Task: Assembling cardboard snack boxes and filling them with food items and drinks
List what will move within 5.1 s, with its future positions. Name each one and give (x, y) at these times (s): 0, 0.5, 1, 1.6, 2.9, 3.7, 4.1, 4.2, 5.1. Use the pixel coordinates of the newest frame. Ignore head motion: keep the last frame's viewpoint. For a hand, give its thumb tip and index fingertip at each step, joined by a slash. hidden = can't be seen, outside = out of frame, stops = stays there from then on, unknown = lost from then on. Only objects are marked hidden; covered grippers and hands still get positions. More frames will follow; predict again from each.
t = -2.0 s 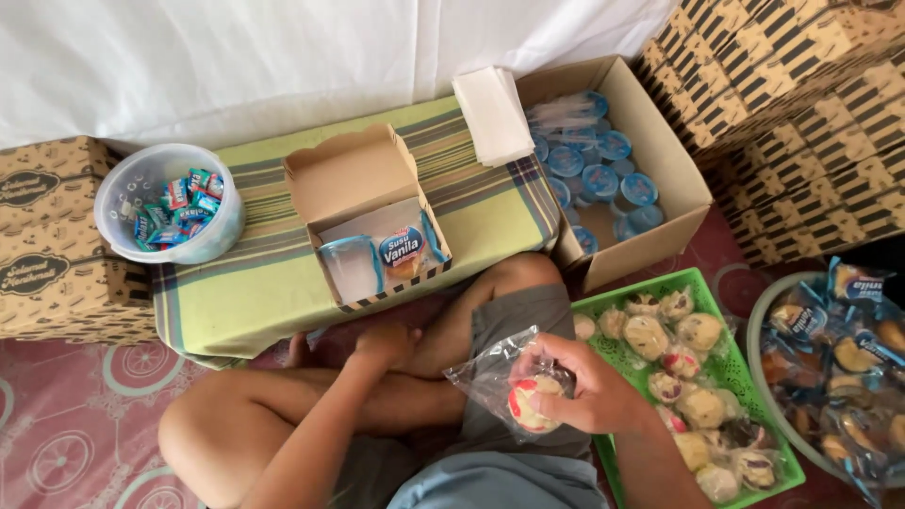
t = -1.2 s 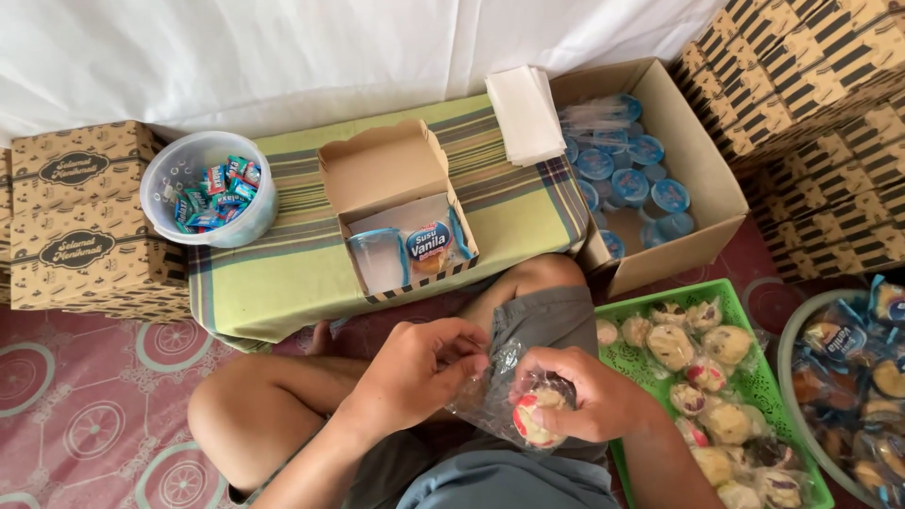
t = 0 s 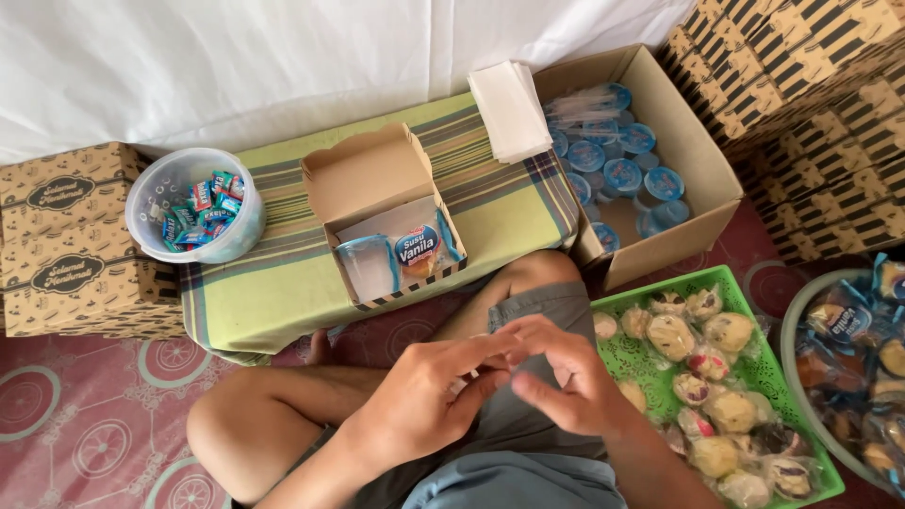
plastic-wrapped cream and red cupcake: (484, 376) (501, 382) (506, 374) (460, 330) (410, 317) (427, 321) (419, 314) (424, 316) (383, 297)
left hand: (493, 384)/(516, 344) (491, 390)/(516, 330) (442, 382)/(450, 336) (416, 342)/(399, 292) (416, 346)/(408, 298) (390, 332)/(388, 316) (372, 329)/(374, 317) (380, 336)/(379, 309) (381, 312)/(377, 283)
right hand: (515, 386)/(512, 364) (508, 386)/(512, 379) (527, 357)/(526, 347) (534, 318)/(551, 265) (444, 299)/(465, 237) (462, 287)/(477, 243) (465, 287)/(482, 243) (464, 285)/(481, 241) (456, 307)/(478, 279)

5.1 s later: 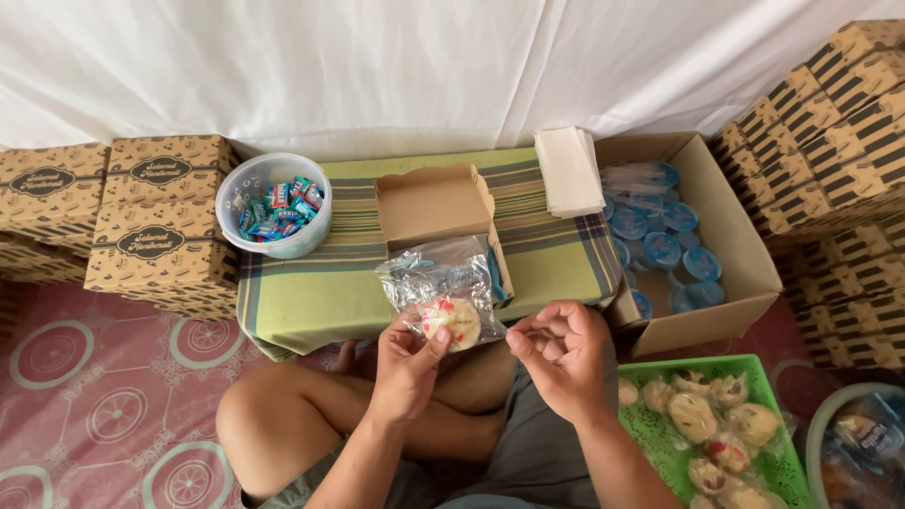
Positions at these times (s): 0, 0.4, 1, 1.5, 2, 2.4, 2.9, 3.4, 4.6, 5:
plastic-wrapped cream and red cupcake: (450, 320) (455, 318) (476, 330) (487, 344) (490, 313) (507, 286) (517, 284) (519, 289) (529, 326) (524, 330)
left hand: (447, 333)/(445, 305) (451, 333)/(452, 306) (475, 348)/(473, 319) (490, 367)/(489, 331) (497, 381)/(494, 316) (521, 347)/(525, 308) (525, 340)/(534, 320) (549, 347)/(549, 339) (473, 336)/(475, 328) (469, 332)/(473, 333)
right hand: (515, 341)/(539, 319) (517, 339)/(540, 312) (558, 339)/(581, 311) (547, 318)/(572, 283) (542, 302)/(572, 270) (543, 282)/(575, 247) (555, 280)/(590, 245) (569, 278)/(604, 241) (579, 299)/(585, 258) (579, 299)/(584, 287)

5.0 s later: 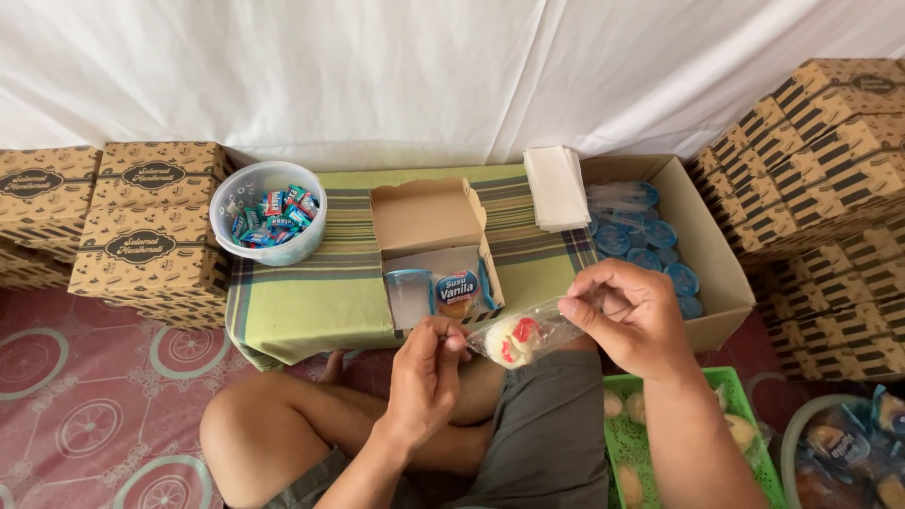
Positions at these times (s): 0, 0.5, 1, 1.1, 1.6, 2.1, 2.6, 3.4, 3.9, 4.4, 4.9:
plastic-wrapped cream and red cupcake: (513, 339) (501, 337) (498, 337) (496, 338) (494, 328) (491, 317) (484, 317) (503, 360) (488, 377) (489, 369) (491, 363)
left hand: (460, 341)/(464, 342) (450, 334)/(455, 340) (445, 336)/(451, 343) (443, 336)/(450, 344) (446, 339)/(454, 344) (434, 330)/(453, 329) (424, 332)/(442, 326) (439, 357)/(448, 357) (455, 348)/(460, 344) (460, 354)/(457, 337) (453, 353)/(454, 345)
right hand: (566, 309)/(570, 299) (565, 314)/(571, 303) (557, 311)/(576, 301) (556, 312)/(580, 294) (568, 303)/(590, 270) (579, 327)/(592, 299) (522, 363)/(523, 352) (539, 363)/(530, 336) (515, 369)/(513, 363) (529, 357)/(521, 349) (543, 352)/(529, 348)

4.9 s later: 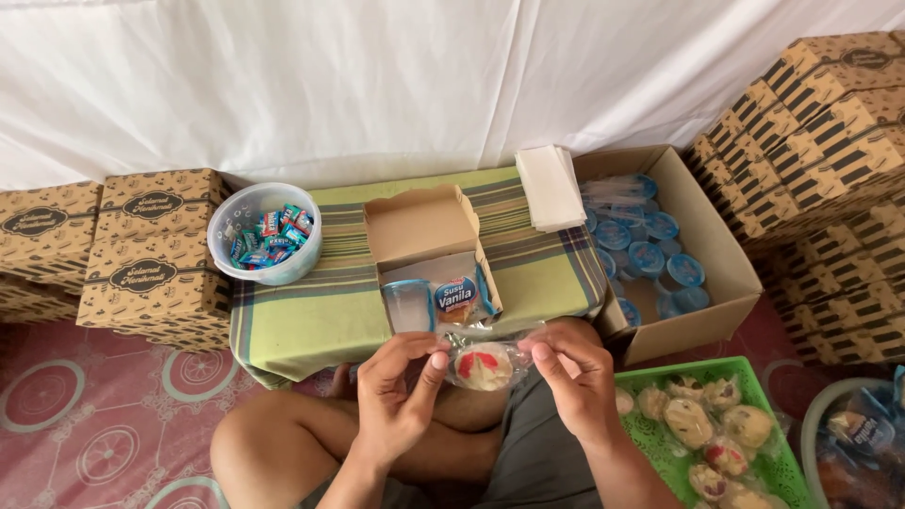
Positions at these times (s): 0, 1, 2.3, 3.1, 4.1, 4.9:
plastic-wrapped cream and red cupcake: (484, 366) (483, 369) (474, 396) (466, 395) (468, 387) (474, 376)
left hand: (444, 358)/(445, 351) (445, 358)/(442, 353) (441, 396)/(433, 394) (435, 389)/(426, 385) (440, 368)/(435, 365) (432, 365)/(428, 348)
right hand: (536, 351)/(523, 348) (539, 361)/(536, 355) (545, 396)/(544, 387) (558, 375)/(536, 379) (533, 377)/(559, 328) (544, 360)/(586, 323)

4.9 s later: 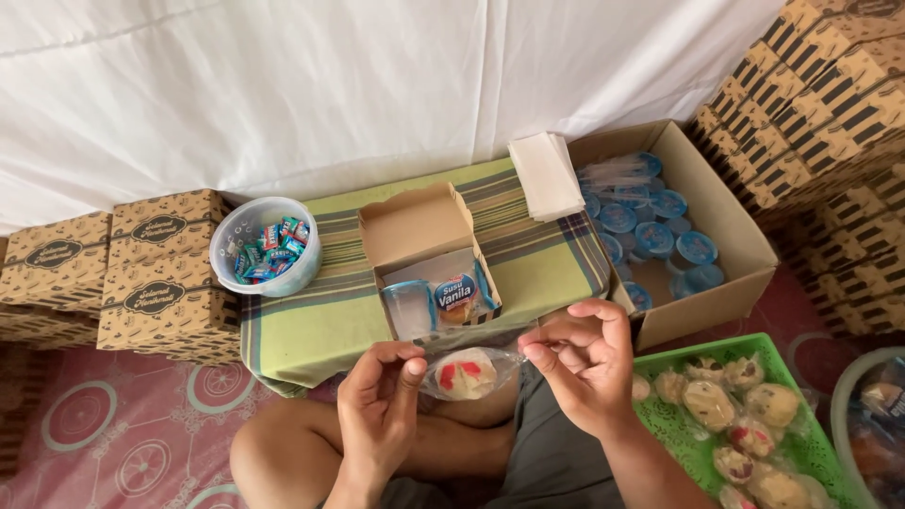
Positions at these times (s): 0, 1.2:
right hand: (533, 354)/(573, 313) (536, 359)/(578, 335)

